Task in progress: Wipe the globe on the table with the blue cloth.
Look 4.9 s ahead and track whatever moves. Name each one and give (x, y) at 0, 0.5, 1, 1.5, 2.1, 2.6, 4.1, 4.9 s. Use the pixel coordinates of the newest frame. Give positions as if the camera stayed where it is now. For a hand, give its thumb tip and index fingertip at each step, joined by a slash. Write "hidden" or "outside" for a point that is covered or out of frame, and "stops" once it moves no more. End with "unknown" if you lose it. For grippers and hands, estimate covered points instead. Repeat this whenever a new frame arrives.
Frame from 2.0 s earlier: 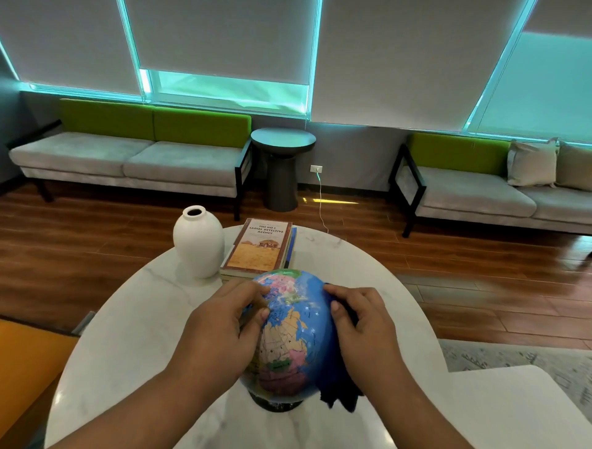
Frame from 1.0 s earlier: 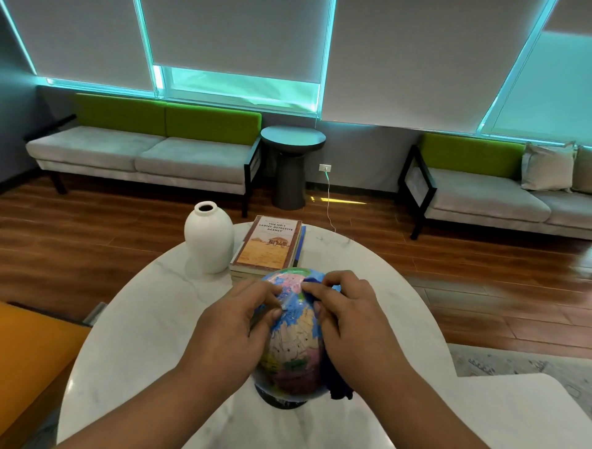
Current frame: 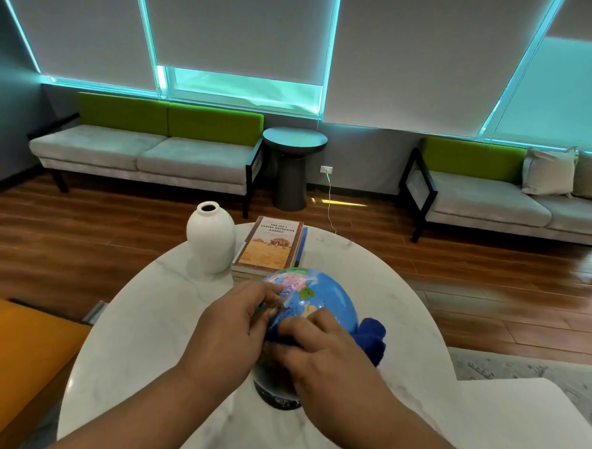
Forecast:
dark blue cloth: (366, 341) (364, 347) (364, 348) (317, 379) (334, 379) (350, 382) (342, 357) (352, 365)
left hand: (274, 307)/(284, 298) (270, 309)/(288, 302) (264, 313)/(287, 294) (261, 309)/(286, 298) (265, 315)/(291, 309) (276, 312)/(283, 306) (279, 308)/(286, 302) (281, 312)/(286, 307)
right hand: (274, 406)/(257, 363) (278, 376)/(257, 353) (272, 374)/(265, 330) (320, 296)/(302, 281) (329, 293)/(310, 287) (358, 330)/(345, 318) (333, 290)/(328, 276) (340, 280)/(325, 273)

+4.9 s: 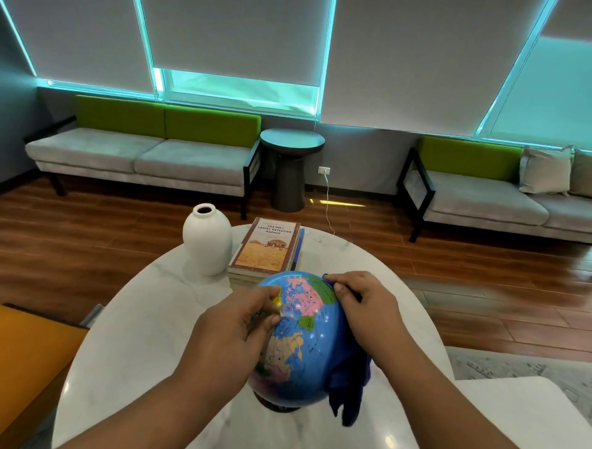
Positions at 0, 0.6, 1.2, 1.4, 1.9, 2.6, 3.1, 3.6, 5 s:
dark blue cloth: (348, 366) (342, 362) (351, 356) (341, 372) (367, 318) (322, 395) (315, 392) (325, 365) (336, 329)
left hand: (276, 314)/(280, 308) (274, 314)/(281, 308) (276, 308)/(283, 301) (270, 308)/(276, 306) (267, 306)/(280, 302) (268, 306)/(278, 301) (265, 304)/(274, 303) (264, 319)/(282, 283) (266, 313)/(270, 314)
right hand: (335, 281)/(321, 274) (306, 288)/(288, 280) (304, 271)/(287, 265) (295, 293)/(270, 283) (291, 310)/(266, 292) (292, 321)/(272, 301) (289, 305)/(269, 287) (279, 295)/(250, 257) (285, 280)/(260, 278)

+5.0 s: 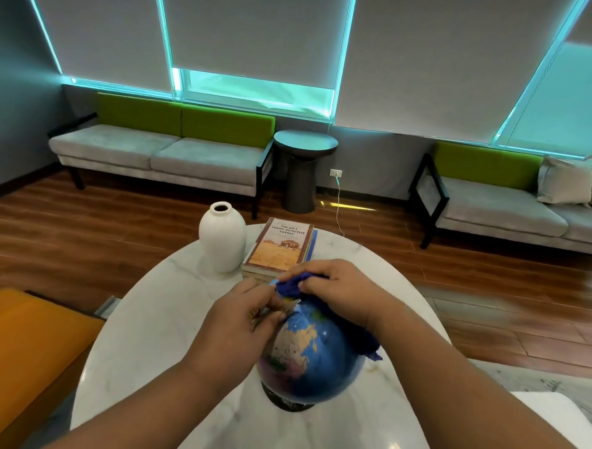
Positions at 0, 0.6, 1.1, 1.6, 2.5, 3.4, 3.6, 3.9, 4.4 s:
desk globe on black stand: (308, 341) (307, 334) (309, 335) (311, 337) (307, 336) (305, 329) stops
dark blue cloth: (352, 331) (360, 344) (365, 331) (327, 309) (366, 340) (329, 309) (360, 309) (345, 307) (351, 366)
left hand: (282, 312)/(287, 313) (279, 300)/(280, 301) (285, 301)/(281, 304) (292, 309)/(314, 290) (287, 301)/(280, 303) (280, 298)/(276, 300) (277, 295)/(267, 300) (279, 293)/(267, 301) (275, 292)/(260, 301)
right hand: (301, 281)/(277, 277) (364, 291)/(337, 302) (365, 299)/(357, 303) (304, 317)/(305, 277) (366, 331)/(352, 312) (324, 317)/(320, 279) (353, 301)/(354, 277) (333, 318)/(335, 282) (360, 330)/(362, 312)

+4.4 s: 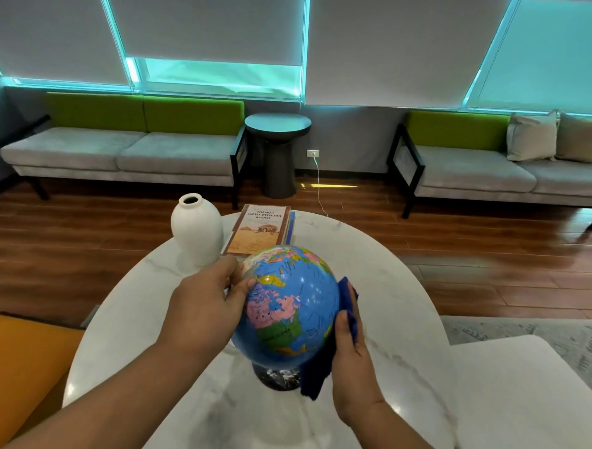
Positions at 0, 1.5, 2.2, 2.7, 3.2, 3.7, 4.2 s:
desk globe on black stand: (285, 308) (274, 300) (276, 301) (278, 299) (274, 295) stops
dark blue cloth: (333, 338) (308, 376) (317, 376) (305, 374) (300, 380) (317, 377) (291, 388)
left hand: (250, 276)/(234, 287) (222, 339)/(229, 347) (227, 337)/(230, 346) (231, 337)/(235, 345) stops
right hand: (338, 303)/(339, 284) (299, 384)/(289, 364) (309, 382)/(301, 366) (302, 383)/(287, 365) (292, 414)/(281, 382) outside/(293, 413) (293, 408)/(277, 383)

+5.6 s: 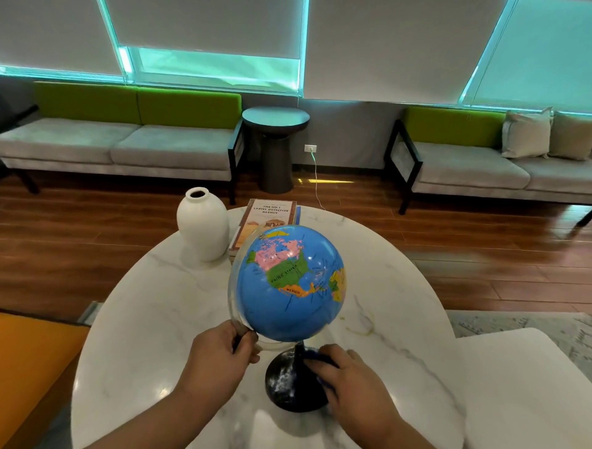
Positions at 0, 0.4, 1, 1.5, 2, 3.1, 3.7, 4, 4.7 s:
desk globe on black stand: (291, 292) (291, 293) (288, 294) (291, 298) (295, 301) (296, 303) (291, 298) (297, 300) (295, 291)
dark blue cloth: (319, 359) (312, 351) (320, 364) (336, 367) (321, 367) (331, 417) (328, 401) (323, 364) (308, 375)
right hand: (317, 383)/(301, 361) (313, 365)/(294, 347) (321, 367)/(305, 352) (335, 376)/(322, 356) (318, 378)/(306, 363) (320, 373)/(299, 367) (317, 366)/(304, 358) (324, 372)/(308, 355) (313, 388)/(295, 368)

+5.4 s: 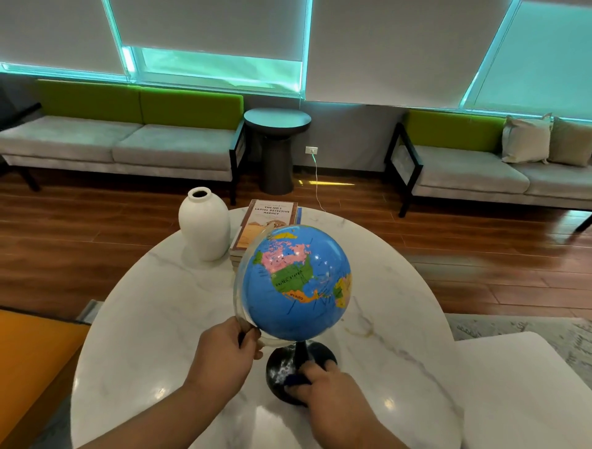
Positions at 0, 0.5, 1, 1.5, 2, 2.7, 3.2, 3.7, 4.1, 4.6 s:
desk globe on black stand: (295, 291) (289, 295) (293, 299) (281, 291) (302, 296) (336, 291) (292, 305) (283, 317) (287, 309) (285, 306)
dark blue cloth: (296, 380) (327, 366) (323, 351) (343, 370) (303, 383) (349, 384) (350, 381) (351, 391) (323, 393) (316, 398)
left hand: (251, 329)/(256, 337) (241, 334)/(246, 341) (238, 335)/(245, 341) (233, 335)/(242, 333) (273, 350)/(274, 353) (287, 363)/(298, 359) (280, 360)/(276, 338) (257, 358)/(256, 341) (260, 363)/(263, 353) (260, 362)/(266, 348)
right hand: (302, 401)/(281, 385) (328, 374)/(308, 356) (323, 365)/(304, 353) (342, 358)/(328, 345) (282, 380)/(287, 355) (336, 354)/(333, 353) (343, 343)/(334, 344) (334, 379)/(330, 363) (315, 380)/(301, 368) (307, 380)/(291, 369)

